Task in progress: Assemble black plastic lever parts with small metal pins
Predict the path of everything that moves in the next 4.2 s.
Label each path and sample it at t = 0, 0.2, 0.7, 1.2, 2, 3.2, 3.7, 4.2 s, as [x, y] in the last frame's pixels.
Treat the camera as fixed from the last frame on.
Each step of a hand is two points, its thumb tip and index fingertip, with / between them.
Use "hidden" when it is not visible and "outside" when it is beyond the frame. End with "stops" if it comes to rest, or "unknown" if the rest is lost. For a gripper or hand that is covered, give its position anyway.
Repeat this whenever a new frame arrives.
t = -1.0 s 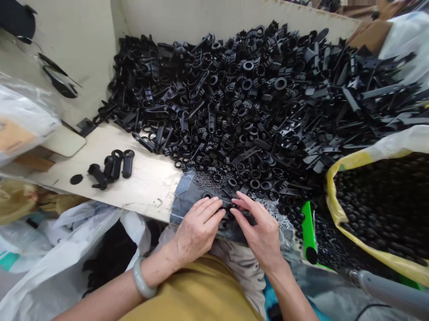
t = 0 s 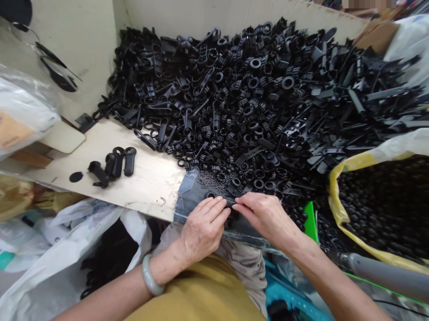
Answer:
right hand: [235, 204]/[236, 208] [235, 205]/[236, 207] [233, 203]/[237, 209] [232, 203]/[237, 210] [232, 206]/[233, 206] [233, 172]/[230, 171] [232, 169]/[232, 170] [241, 219]/[238, 216]

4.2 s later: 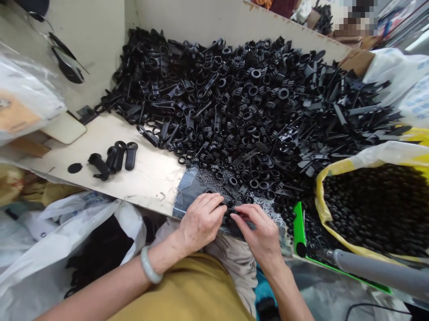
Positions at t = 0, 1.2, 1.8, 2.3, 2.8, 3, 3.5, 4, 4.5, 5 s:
right hand: [237, 214]/[234, 211] [243, 182]/[241, 180] [246, 227]/[241, 217] [237, 224]/[234, 221] [234, 219]/[239, 227] [233, 224]/[236, 232] [236, 227]/[230, 221] [236, 226]/[232, 219] [235, 224]/[232, 223] [235, 226]/[235, 219]

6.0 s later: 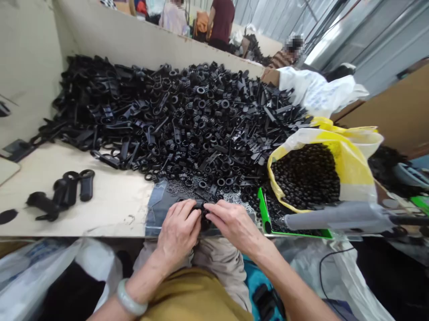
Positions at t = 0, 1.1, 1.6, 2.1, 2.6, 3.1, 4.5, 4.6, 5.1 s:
grey electric screwdriver: [339, 217] [339, 217] [339, 217] [338, 218] [312, 215] [299, 215] [277, 188] [278, 189] [272, 187]
left hand: [197, 215]/[201, 213] [198, 215]/[202, 211] [197, 215]/[202, 211] [197, 215]/[202, 211] [197, 215]/[202, 211] [197, 215]/[202, 212] [207, 205]/[207, 207] stops
right hand: [212, 213]/[205, 208] [237, 229]/[223, 215] [237, 233]/[221, 219] [294, 216]/[305, 200] [281, 201]/[283, 197] [275, 201]/[276, 203] [221, 183]/[223, 182] stops

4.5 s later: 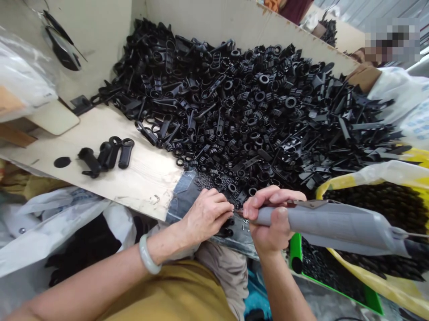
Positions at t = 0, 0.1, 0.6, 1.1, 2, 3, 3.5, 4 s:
grey electric screwdriver: [332, 226] [332, 228] [322, 223] [302, 213] [365, 273] [351, 265] [346, 266] [321, 246]
left hand: [234, 212]/[232, 213] [234, 212]/[231, 215] [234, 213]/[230, 213] [232, 211]/[227, 215] [229, 212]/[239, 208] [235, 224]/[235, 224] stops
right hand: [278, 205]/[276, 202] [277, 205]/[277, 204] [270, 202]/[273, 203] [250, 196]/[258, 201] [304, 236]/[302, 233] [296, 230]/[290, 225] [284, 230]/[283, 225] [257, 220]/[259, 221]

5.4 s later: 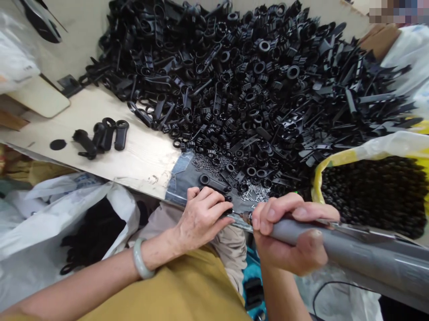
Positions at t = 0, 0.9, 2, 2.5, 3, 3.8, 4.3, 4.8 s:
grey electric screwdriver: [362, 257] [350, 247] hidden hidden hidden hidden hidden [364, 258]
black ring-ended lever: [215, 185] [215, 185] [218, 181] [147, 205] hidden hidden hidden hidden
black ring-ended lever: [121, 135] [121, 135] [121, 135] [121, 135] [121, 135] [143, 158] [171, 173] [200, 182]
black ring-ended lever: [108, 134] [108, 134] [108, 134] [108, 134] [108, 134] [122, 158] [163, 173] [174, 181]
black ring-ended lever: [98, 136] [98, 136] [98, 136] [98, 136] [98, 136] [114, 164] [150, 158] [158, 167]
black ring-ended lever: [85, 143] [85, 143] [85, 143] [85, 143] [85, 143] [111, 170] [139, 156] [145, 158]
left hand: [234, 217]/[232, 205] [235, 212]/[232, 209] [243, 212]/[230, 194] [168, 225]/[170, 227] [86, 189]/[69, 163] [107, 181]/[100, 162] [134, 156]/[132, 151] [132, 166]/[139, 153]
right hand: [315, 228]/[303, 219] [283, 216]/[279, 214] unknown

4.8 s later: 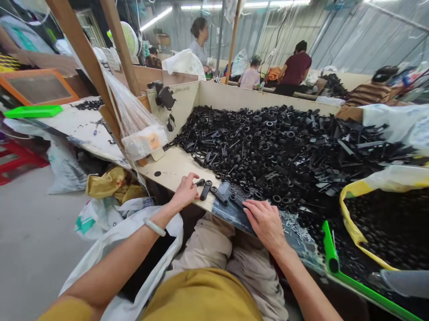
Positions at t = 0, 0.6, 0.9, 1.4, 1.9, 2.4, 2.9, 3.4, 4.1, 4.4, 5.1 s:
black ring-ended lever: [237, 202] [243, 201] [243, 201] [247, 199] stops
black ring-ended lever: [220, 196] [235, 204] [241, 209] [244, 208] [250, 208] [250, 208] [250, 208] [250, 208] hidden hidden hidden
black ring-ended lever: [206, 190] [206, 190] [207, 189] [243, 218] [250, 215] stops
black ring-ended lever: [200, 183] [190, 172] stops
small black plastic cap: hidden hidden hidden hidden hidden hidden [260, 188] [270, 196] [254, 203] [253, 204] hidden
left hand: [194, 186]/[199, 178] [186, 179]/[194, 173] [200, 195]/[207, 190] [244, 215]/[244, 216] [245, 212]/[251, 203] [247, 213]/[252, 202] stops
right hand: [247, 208]/[244, 204] [243, 210]/[241, 210] [253, 215]/[250, 213] [248, 212]/[247, 210] [274, 200]/[269, 198] [264, 189]/[261, 189] [263, 189]/[260, 188] [272, 196]/[269, 195] [258, 203]/[255, 204] [256, 202]/[255, 207] [264, 184]/[263, 184]

